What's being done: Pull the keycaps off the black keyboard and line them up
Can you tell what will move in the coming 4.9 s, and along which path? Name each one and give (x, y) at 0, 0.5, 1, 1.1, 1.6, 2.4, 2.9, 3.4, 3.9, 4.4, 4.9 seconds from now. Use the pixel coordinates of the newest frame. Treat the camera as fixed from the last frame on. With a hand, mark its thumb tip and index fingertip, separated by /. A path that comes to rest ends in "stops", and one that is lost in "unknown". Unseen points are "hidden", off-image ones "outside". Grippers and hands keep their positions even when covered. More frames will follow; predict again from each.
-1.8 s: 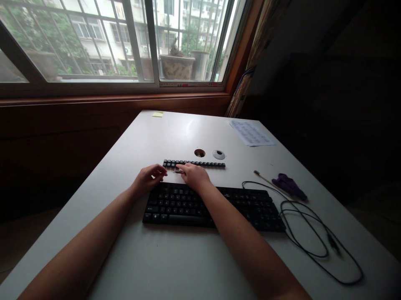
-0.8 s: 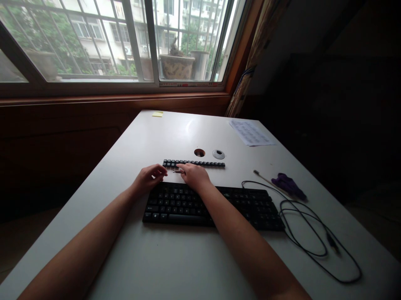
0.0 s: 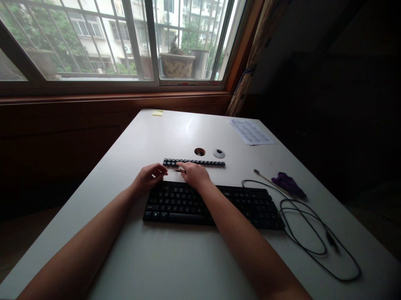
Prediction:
wire keycap puller: (183, 171) (186, 168) (204, 156) (206, 155) (188, 178) (187, 183) (185, 186) (187, 183) (188, 183) (184, 186) (183, 184)
right hand: (183, 172)/(177, 163) (184, 169)/(180, 162) (203, 148)/(194, 155) (206, 147)/(195, 154) (183, 173)/(181, 182) (180, 179)/(180, 185) (178, 181)/(180, 187) (173, 182)/(182, 186) (175, 180)/(181, 186) (171, 187)/(176, 181) (177, 184)/(178, 181)

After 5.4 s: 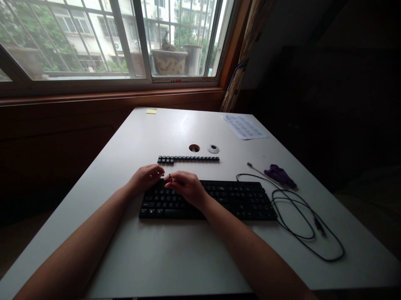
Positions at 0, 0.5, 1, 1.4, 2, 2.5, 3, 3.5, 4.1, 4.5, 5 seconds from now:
wire keycap puller: (170, 181) (176, 175) (179, 174) (180, 171) (180, 169) (180, 169) (181, 169) (187, 167) stops
black keycap: hidden hidden (169, 189) (168, 185) (167, 177) (166, 176) (166, 176) (161, 166) (156, 166) stops
left hand: (162, 175)/(163, 175) (161, 175)/(163, 175) (160, 175)/(163, 175) (163, 180)/(169, 176) (167, 180)/(168, 174) (166, 179)/(168, 173) (165, 179)/(168, 172) (161, 171)/(162, 164) (160, 169)/(158, 166) (160, 169)/(157, 166) (159, 167)/(156, 162)
right hand: (168, 184)/(167, 180) (175, 173)/(173, 174) (180, 166)/(178, 170) (184, 164)/(180, 166) (187, 162)/(183, 165) (188, 164)/(185, 166) (190, 163)/(186, 165) (195, 161)/(191, 163) stops

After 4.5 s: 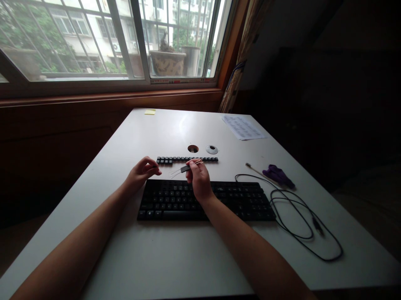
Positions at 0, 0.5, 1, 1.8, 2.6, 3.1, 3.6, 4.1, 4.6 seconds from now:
black keycap: (155, 167) (154, 164) (156, 164) (160, 166) (162, 170) (165, 171) stops
left hand: (159, 170)/(156, 167) (158, 168)/(154, 163) (158, 168)/(156, 162) (161, 172)/(160, 166) (163, 176)/(162, 168) (166, 176)/(165, 170) (167, 177)/(167, 172) stops
right hand: (193, 162)/(189, 165) (192, 162)/(188, 166) (190, 163)/(186, 167) (184, 165)/(181, 168) (186, 164)/(182, 167) (198, 162)/(190, 166) (190, 165)/(184, 168) (188, 166)/(182, 169) (185, 166)/(181, 170)

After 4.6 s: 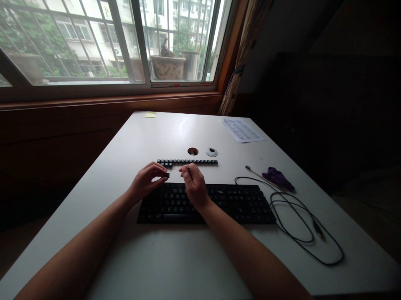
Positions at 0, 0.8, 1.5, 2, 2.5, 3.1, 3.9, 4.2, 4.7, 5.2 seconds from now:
wire keycap puller: (188, 172) (185, 172) (182, 179) (182, 180) (182, 179) (182, 180) (181, 179) (180, 179) (180, 180) (189, 172)
black keycap: (167, 175) (167, 175) (168, 176) (168, 176) (169, 176) (169, 176) (169, 176) (169, 176) (169, 176) (178, 170)
right hand: (185, 169)/(181, 173) (182, 171)/(178, 173) (173, 178)/(173, 177) (172, 179)/(171, 176) (172, 179)/(171, 175) (173, 180)/(171, 174) (173, 179)/(172, 175) (173, 180)/(172, 175) (173, 180)/(171, 175) (181, 173)/(180, 169)

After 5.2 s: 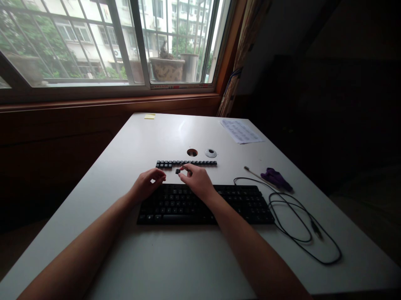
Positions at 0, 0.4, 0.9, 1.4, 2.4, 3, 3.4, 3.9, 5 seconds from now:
wire keycap puller: (189, 173) (183, 172) (183, 173) (183, 174) stops

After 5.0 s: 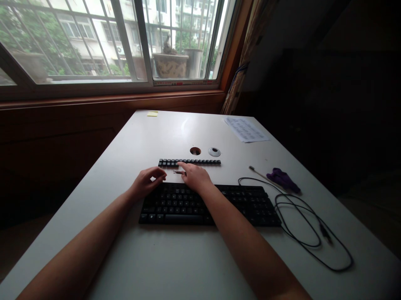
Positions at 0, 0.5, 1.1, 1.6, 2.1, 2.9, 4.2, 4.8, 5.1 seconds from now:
wire keycap puller: (182, 172) (182, 173) (181, 174) (183, 171) (192, 162) (190, 168) (183, 177) stops
left hand: (165, 178)/(166, 177) (165, 178)/(166, 178) (164, 178)/(166, 177) (165, 178)/(166, 177) (165, 179)/(167, 179) (168, 185)/(169, 185) (168, 187)/(169, 185) (168, 186)/(169, 185) (170, 187)/(172, 183)
right hand: (184, 174)/(178, 163) (183, 174)/(178, 162) (183, 175)/(177, 163) (183, 172)/(179, 159) (188, 159)/(183, 161) (194, 156)/(187, 169) (175, 175)/(180, 185) (180, 168)/(187, 180) (181, 165)/(189, 178)

